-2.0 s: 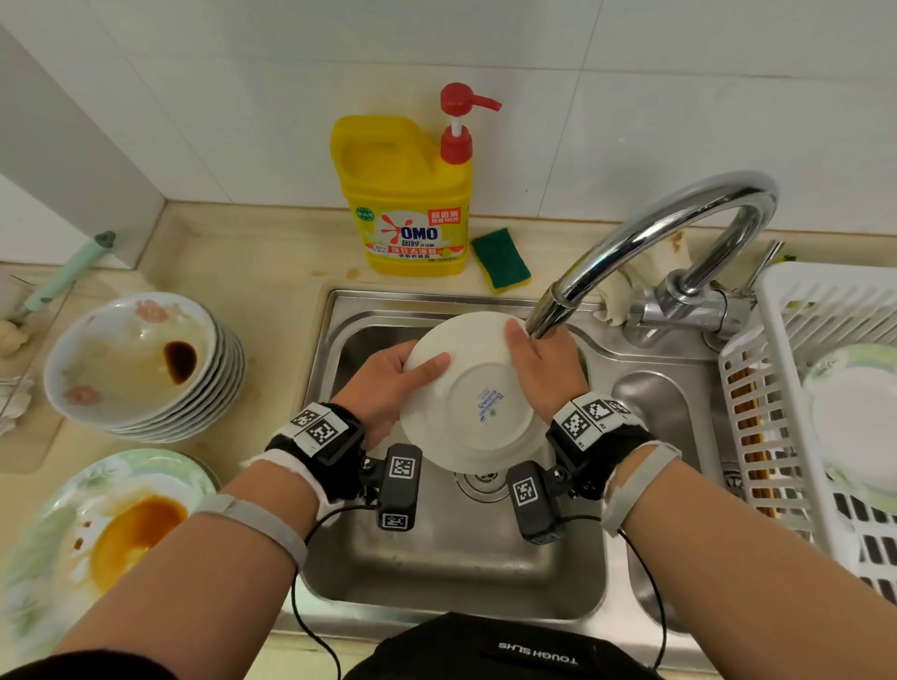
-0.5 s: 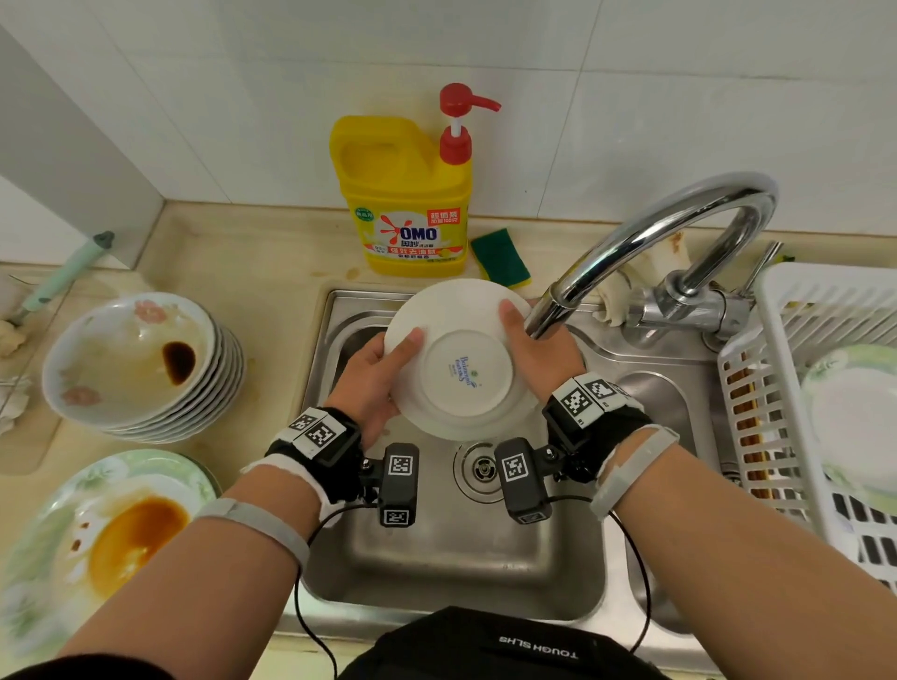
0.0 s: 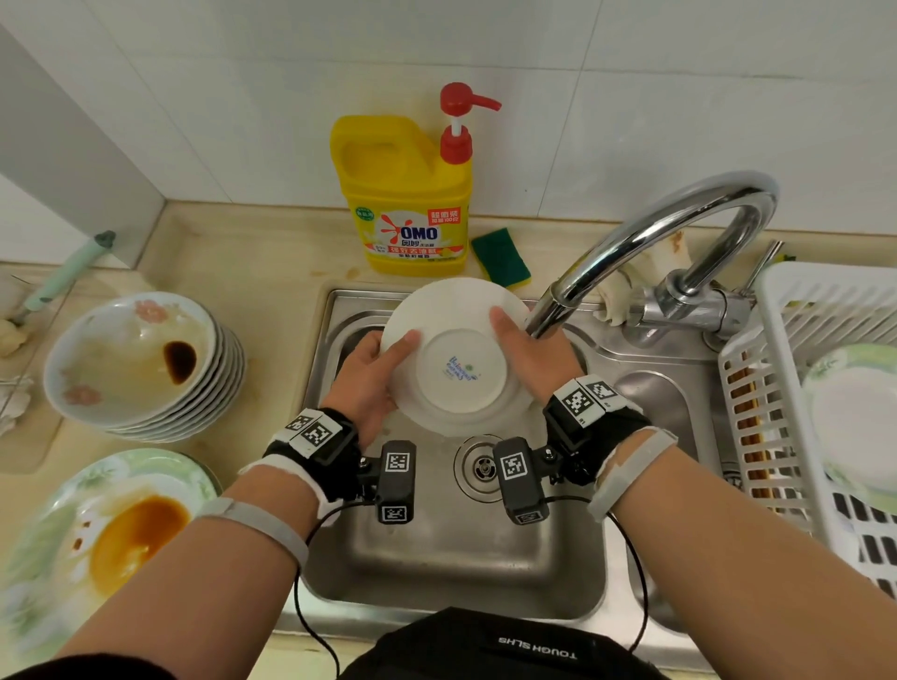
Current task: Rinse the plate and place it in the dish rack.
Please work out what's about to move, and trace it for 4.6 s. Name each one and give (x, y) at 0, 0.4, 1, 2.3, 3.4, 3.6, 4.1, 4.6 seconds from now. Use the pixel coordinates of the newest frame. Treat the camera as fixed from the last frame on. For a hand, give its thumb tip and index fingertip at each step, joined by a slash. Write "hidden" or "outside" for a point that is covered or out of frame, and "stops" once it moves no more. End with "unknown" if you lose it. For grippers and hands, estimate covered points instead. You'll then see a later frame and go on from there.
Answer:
white plate with green floral rim: (460, 358) (454, 360) (464, 353) (508, 362) (479, 393) (483, 391) (484, 360) (473, 358)
left hand: (414, 331)/(410, 338) (404, 331)/(418, 336) (415, 336)/(426, 340) (447, 336)/(456, 350) (423, 413)/(431, 384) (433, 417)/(426, 385) (431, 380)/(429, 344) (425, 331)/(435, 314)
right hand: (494, 305)/(511, 306) (489, 312)/(506, 313) (508, 317)/(519, 319) (556, 312)/(551, 325) (544, 415)/(545, 352) (544, 405)/(526, 346) (551, 380)/(541, 326) (529, 389)/(522, 362)

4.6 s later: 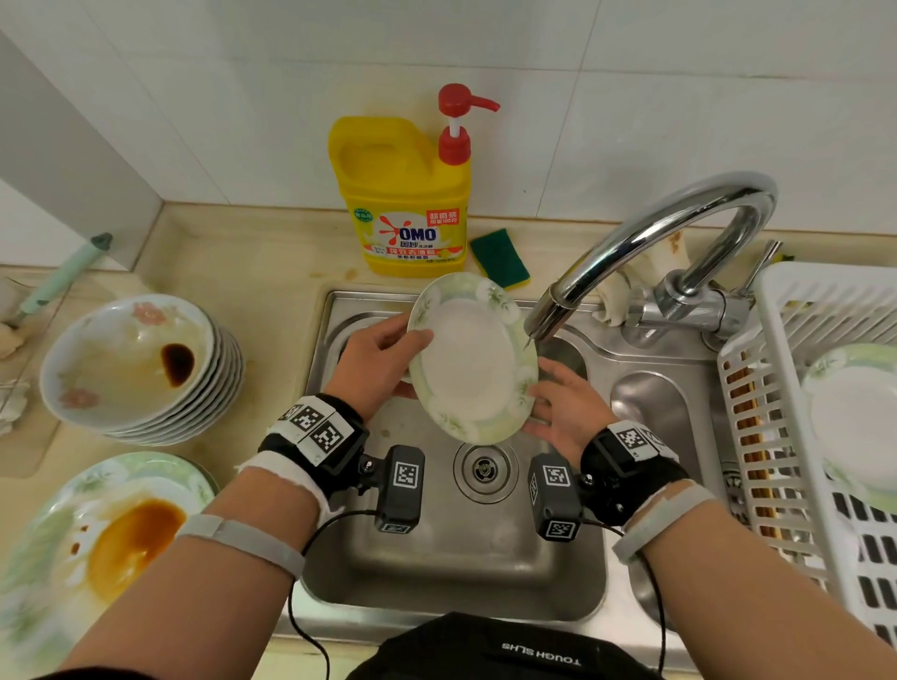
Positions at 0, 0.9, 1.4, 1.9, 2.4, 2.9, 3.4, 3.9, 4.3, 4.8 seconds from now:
white plate with green floral rim: (472, 359) (498, 380) (479, 353) (470, 371) (517, 371) (472, 366) (408, 399) (408, 390) (468, 406) (517, 442)
left hand: (424, 333)/(434, 315) (438, 412)/(439, 392) (411, 365)/(422, 351) (400, 344)/(413, 343) (457, 402)/(451, 390) (418, 382)/(418, 352) (338, 389)/(349, 371) (303, 387)/(320, 362) (365, 398)/(380, 351) (421, 414)/(433, 371)
right hand: (528, 390)/(522, 363) (559, 342)/(543, 329) (556, 356)/(541, 326) (537, 377)/(528, 366) (579, 339)/(565, 325) (544, 361)/(532, 337) (488, 402)/(475, 394) (510, 385)/(497, 374) (584, 407)/(573, 378) (629, 444)/(619, 420)

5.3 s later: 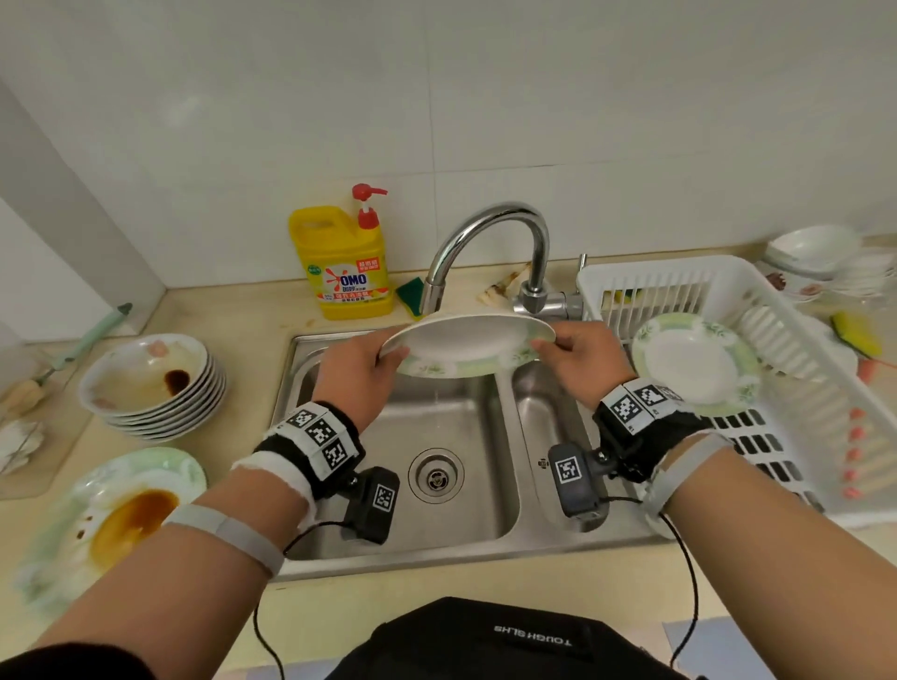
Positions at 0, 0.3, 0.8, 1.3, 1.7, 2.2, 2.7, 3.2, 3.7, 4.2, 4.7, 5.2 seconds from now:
white plate with green floral rim: (468, 345) (584, 310) (722, 336) (685, 358) stops
green-rimmed plate with sauce stain: (115, 526) (115, 526) (115, 526) (115, 526) (115, 526) (115, 526) (115, 526) (115, 526) (115, 526) (128, 527) (151, 522) (306, 417)
left hand: (403, 346)/(406, 348) (531, 323)/(535, 317) (643, 385)/(620, 337) (642, 391)/(617, 333) (644, 390)/(620, 334) (642, 391)/(610, 335) (638, 389)/(604, 337) (463, 395)/(462, 385) (104, 575)/(96, 547) (39, 581)/(21, 569) (50, 570)/(40, 564) (265, 462)/(253, 438)
right hand: (535, 340)/(525, 339) (675, 297)/(661, 299) (802, 346)/(791, 358) (735, 388)/(732, 391) (730, 401)/(720, 397) (734, 406)/(734, 406) (729, 382)/(735, 391) (550, 356)/(547, 361) (271, 487)/(268, 473) (195, 501)/(195, 492) (216, 474)/(217, 473) (371, 401)/(366, 396)

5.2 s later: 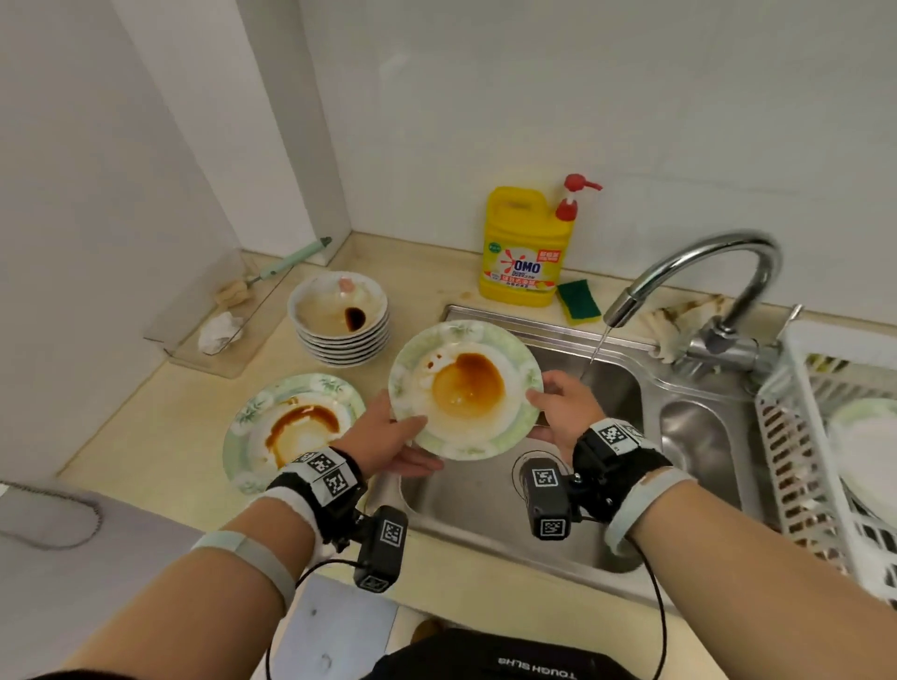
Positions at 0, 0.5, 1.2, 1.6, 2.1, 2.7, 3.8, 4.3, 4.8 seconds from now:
green-rimmed plate with sauce stain: (465, 388) (513, 347) (516, 335) (519, 349) (537, 354) (541, 355) (539, 366) stops
left hand: (428, 419)/(418, 393) (461, 361)/(456, 337) (461, 332)/(457, 321) (470, 347)/(468, 334) (490, 347)/(492, 329) (493, 343)/(492, 338) (498, 334)/(501, 335) (504, 339)/(506, 345) (500, 339)/(487, 354)
right hand: (531, 395)/(525, 387) (604, 398)/(596, 400) (613, 402)/(605, 409) (584, 373)/(584, 379) (594, 353)/(590, 379) (592, 339)/(588, 368) (583, 353)/(601, 377) (581, 361)/(585, 382) (584, 372)/(588, 383)

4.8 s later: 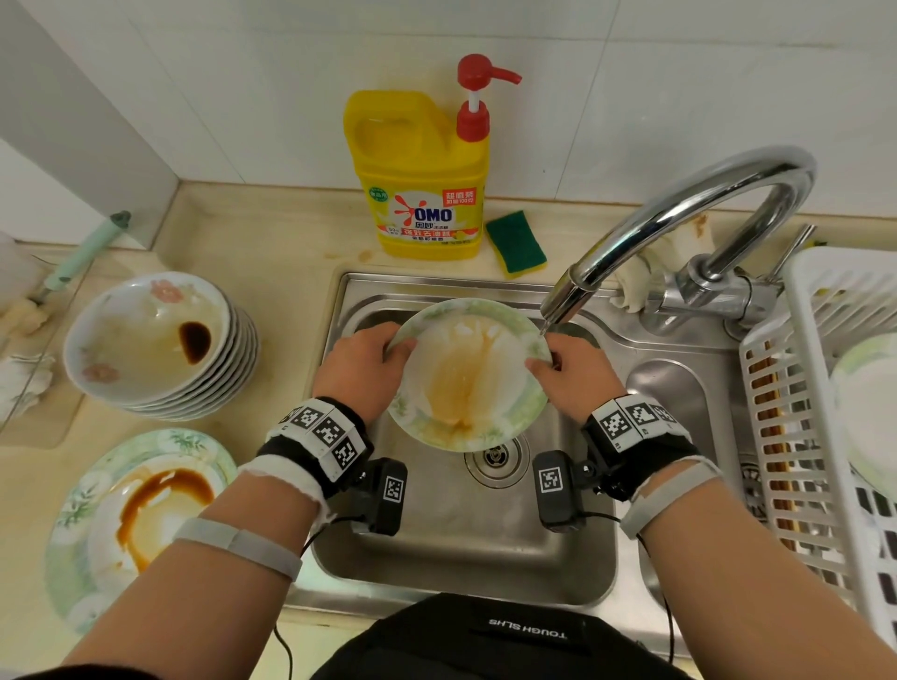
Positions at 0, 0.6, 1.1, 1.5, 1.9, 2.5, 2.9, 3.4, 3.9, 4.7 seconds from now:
green-rimmed plate with sauce stain: (467, 374) (464, 352) (469, 357) (470, 359) (473, 370) (468, 372) (471, 378) (468, 386) (472, 388) (467, 357)
left hand: (408, 336)/(391, 364) (411, 385)/(415, 381) (404, 363)/(415, 365) (401, 365)/(414, 367) (405, 368)/(414, 372) (401, 359)/(412, 368) (407, 350)/(414, 360) (408, 350)/(409, 366) (418, 352)/(419, 357) (408, 374)/(413, 357)
right hand: (527, 357)/(533, 371) (525, 347)/(525, 362) (528, 334)/(533, 377) (539, 374)/(524, 357) (528, 349)/(539, 386) (528, 365)/(530, 371) (518, 341)/(543, 384) (515, 347)/(537, 388) (521, 347)/(529, 370) (538, 363)/(530, 357)

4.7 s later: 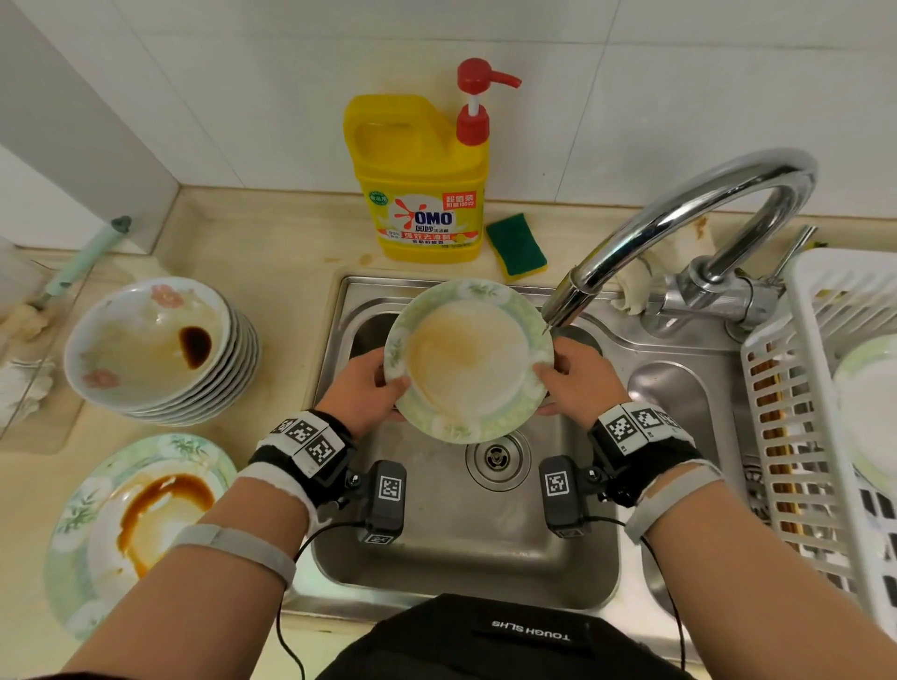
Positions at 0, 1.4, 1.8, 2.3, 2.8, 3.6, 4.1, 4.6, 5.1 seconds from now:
green-rimmed plate with sauce stain: (468, 360) (473, 380) (475, 381) (474, 379) (475, 363) (469, 372) (471, 378) (470, 380) (473, 385)
left hand: (409, 378)/(414, 361) (409, 365)/(417, 364) (410, 362)/(416, 365) (413, 360)/(419, 357) (424, 396)/(424, 383) (410, 374)/(415, 369) (413, 368)/(416, 375) (410, 364)/(413, 370) (417, 369)/(415, 369)
right hand: (539, 365)/(531, 360) (522, 341)/(550, 390) (526, 350)/(532, 371) (532, 360)/(528, 361) (537, 351)/(528, 351) (534, 369)/(528, 376) (531, 367)/(527, 363) (535, 366)/(537, 367) (532, 364)/(538, 370)

